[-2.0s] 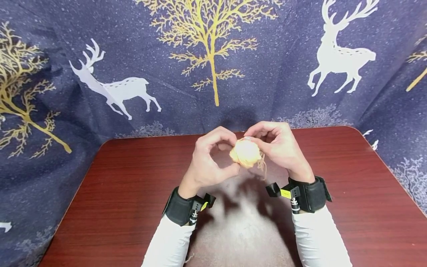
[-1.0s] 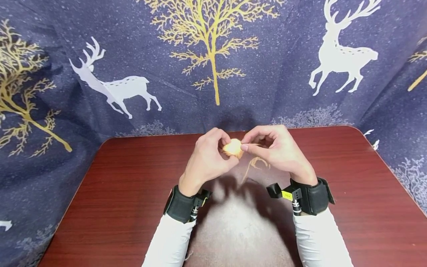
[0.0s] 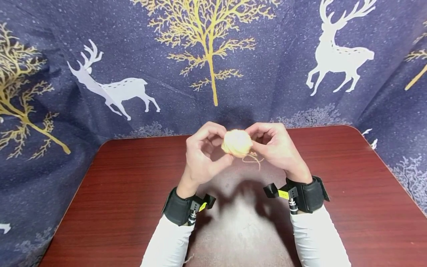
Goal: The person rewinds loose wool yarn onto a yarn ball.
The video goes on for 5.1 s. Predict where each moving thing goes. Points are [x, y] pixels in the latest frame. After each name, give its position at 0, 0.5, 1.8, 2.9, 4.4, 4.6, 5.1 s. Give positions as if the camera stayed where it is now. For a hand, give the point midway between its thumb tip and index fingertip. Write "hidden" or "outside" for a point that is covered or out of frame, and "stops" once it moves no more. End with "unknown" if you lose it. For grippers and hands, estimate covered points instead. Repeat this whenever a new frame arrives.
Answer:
pale orange yarn ball: [237, 143] [227, 137] [230, 141] [247, 165] [236, 151] [244, 164] [229, 144]
left hand: [230, 147] [222, 141] [225, 146] [240, 166] [232, 155] [238, 166] [224, 148]
right hand: [242, 143] [237, 147] [237, 148] [245, 143] [249, 141] [253, 133] [240, 140]

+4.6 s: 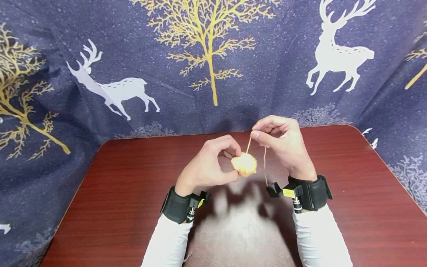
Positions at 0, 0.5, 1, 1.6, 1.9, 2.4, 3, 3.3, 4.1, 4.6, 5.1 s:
pale orange yarn ball: [244, 164] [229, 145] [224, 131] [249, 164] [245, 160] [218, 125] [234, 146] [242, 155] [237, 143] [237, 140] [230, 149]
left hand: [237, 166] [224, 148] [219, 135] [241, 166] [239, 161] [215, 131] [231, 149] [236, 158] [230, 146] [232, 145] [230, 153]
right hand: [252, 133] [240, 140] [235, 158] [250, 132] [243, 135] [230, 153] [238, 144] [240, 142] [242, 136] [233, 144] [227, 156]

